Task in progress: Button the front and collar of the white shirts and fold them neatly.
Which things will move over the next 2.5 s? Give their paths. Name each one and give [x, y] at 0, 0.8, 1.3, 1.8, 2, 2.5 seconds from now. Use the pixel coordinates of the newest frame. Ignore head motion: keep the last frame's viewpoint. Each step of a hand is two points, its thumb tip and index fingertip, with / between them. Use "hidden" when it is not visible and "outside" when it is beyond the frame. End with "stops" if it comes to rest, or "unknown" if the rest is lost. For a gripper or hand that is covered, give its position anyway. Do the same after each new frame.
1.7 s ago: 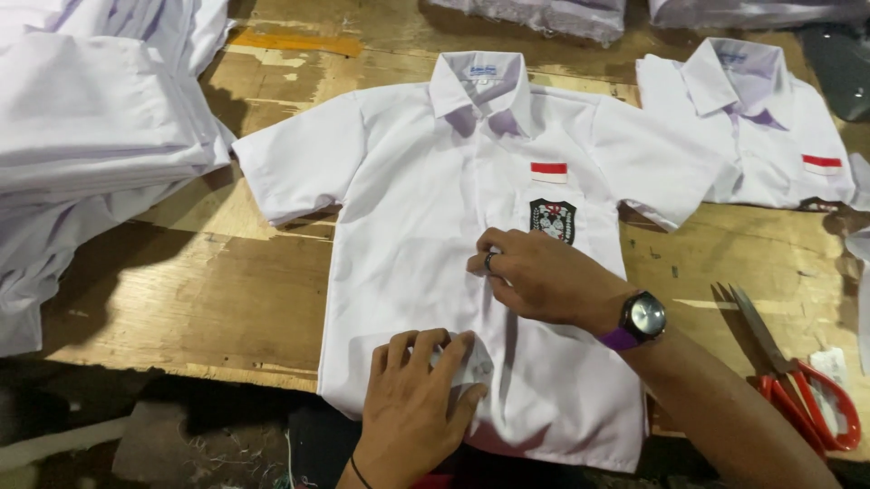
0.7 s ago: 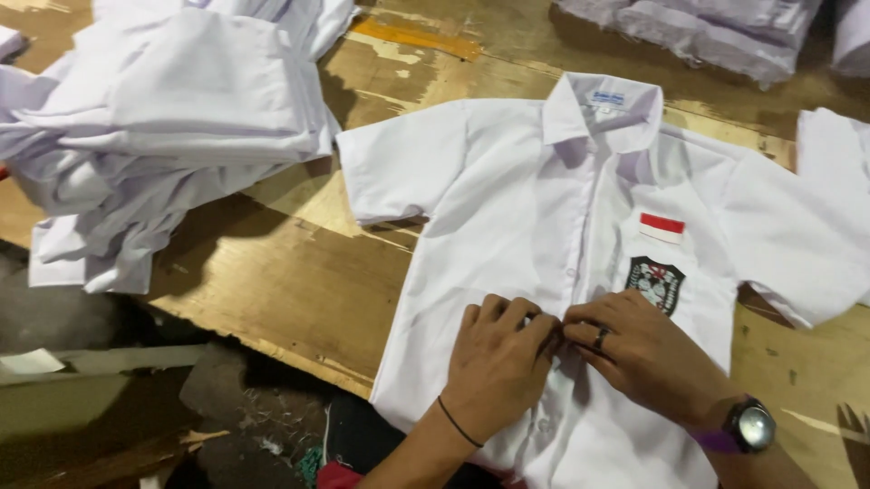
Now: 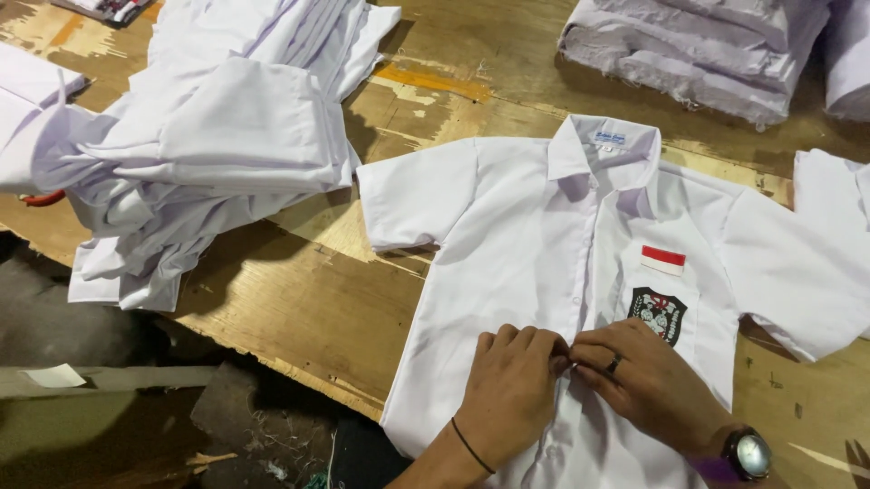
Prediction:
left hand: [562, 357]/[555, 359] [556, 365]/[562, 340] [554, 362]/[564, 350] [562, 364]/[567, 353] [578, 398]/[566, 362] [561, 399]/[555, 380]
right hand: [576, 373]/[566, 356] [585, 363]/[570, 352] [583, 366]/[573, 355] [586, 367]/[579, 358] [585, 364]/[582, 358] [607, 215]/[614, 184]

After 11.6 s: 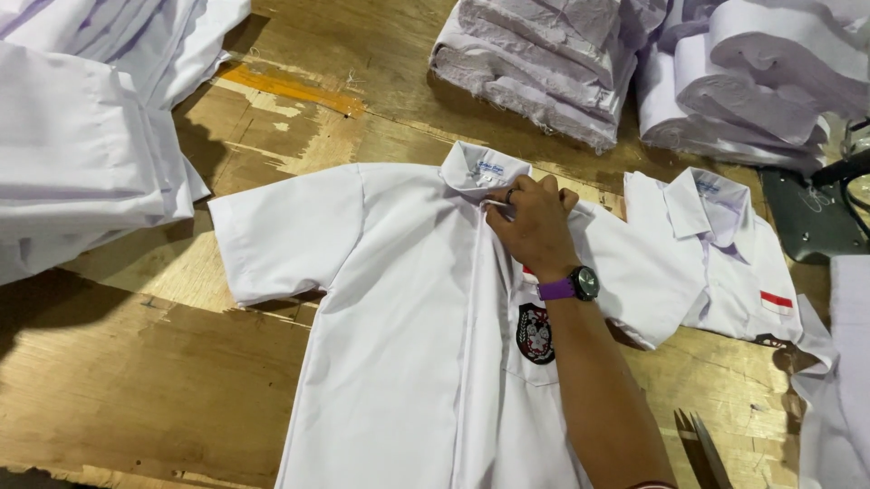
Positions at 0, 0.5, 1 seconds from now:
right hand: [486, 210]/[489, 203] [489, 208]/[496, 187] [485, 195]/[487, 163]

